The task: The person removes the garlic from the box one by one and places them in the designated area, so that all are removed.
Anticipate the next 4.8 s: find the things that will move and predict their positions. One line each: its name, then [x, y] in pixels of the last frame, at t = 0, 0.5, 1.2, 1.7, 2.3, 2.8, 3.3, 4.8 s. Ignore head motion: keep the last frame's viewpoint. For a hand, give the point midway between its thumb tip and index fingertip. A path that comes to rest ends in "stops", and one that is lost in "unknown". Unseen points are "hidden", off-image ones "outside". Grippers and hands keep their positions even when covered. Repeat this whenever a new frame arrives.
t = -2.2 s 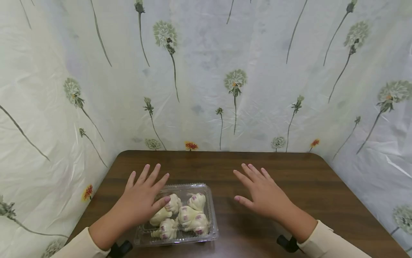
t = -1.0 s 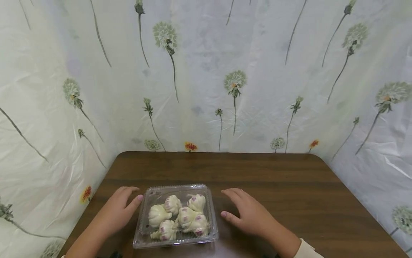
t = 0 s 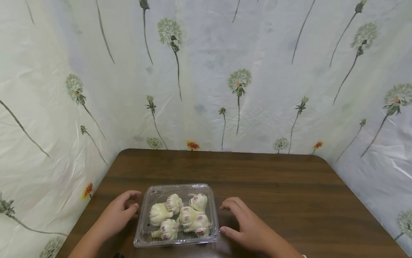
right hand: [227, 215] [227, 222] [225, 229] [224, 233] [224, 235] [224, 233] [224, 229] [226, 221]

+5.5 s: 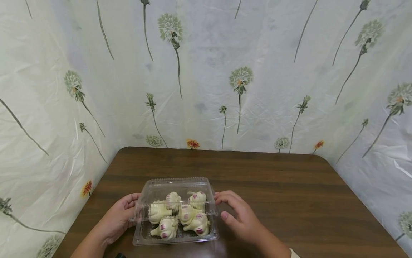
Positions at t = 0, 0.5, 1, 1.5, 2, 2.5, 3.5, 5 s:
clear plastic box lid: [176, 197] [176, 188] [176, 178] [176, 170] [178, 164] [177, 161] [178, 159] [181, 170]
right hand: [226, 205] [225, 194] [225, 184] [224, 179] [221, 175] [220, 172] [218, 173] [219, 178]

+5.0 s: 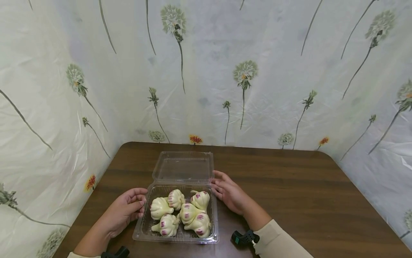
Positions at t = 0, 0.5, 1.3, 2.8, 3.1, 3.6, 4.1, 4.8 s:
right hand: [221, 174] [222, 176] [229, 171] [202, 200] [200, 206] [198, 212] stops

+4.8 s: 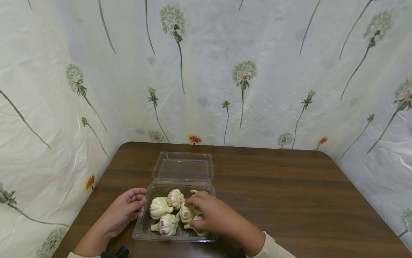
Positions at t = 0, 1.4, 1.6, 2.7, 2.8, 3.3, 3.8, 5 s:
purple-streaked garlic bulb: [187, 213] [188, 213] [188, 212] [183, 206] [183, 205] [185, 203] [187, 202] [200, 192]
right hand: [196, 211] [194, 208] [194, 207] [194, 202] [195, 201] [196, 198] [199, 197] [215, 188]

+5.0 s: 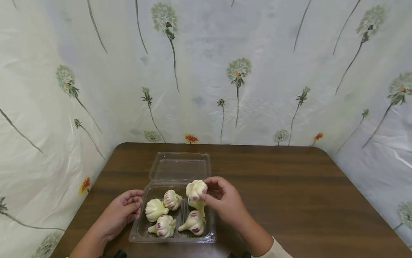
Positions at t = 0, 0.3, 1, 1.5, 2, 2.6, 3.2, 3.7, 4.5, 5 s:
purple-streaked garlic bulb: [196, 191] [203, 187] [216, 185] [225, 187] [233, 185] [243, 184] [255, 184] [261, 184] [268, 185] [268, 185]
right hand: [211, 187] [216, 183] [228, 182] [236, 182] [243, 180] [253, 179] [265, 178] [271, 178] [278, 179] [279, 179]

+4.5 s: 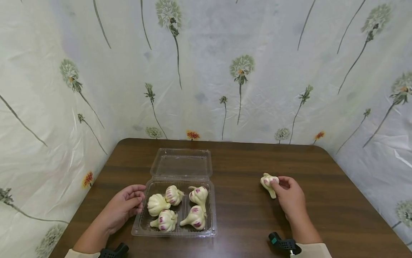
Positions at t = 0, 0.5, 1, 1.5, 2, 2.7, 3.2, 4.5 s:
right hand: [279, 177] [280, 177] [281, 176] [279, 174] [263, 175] [231, 197] [222, 202] [204, 209]

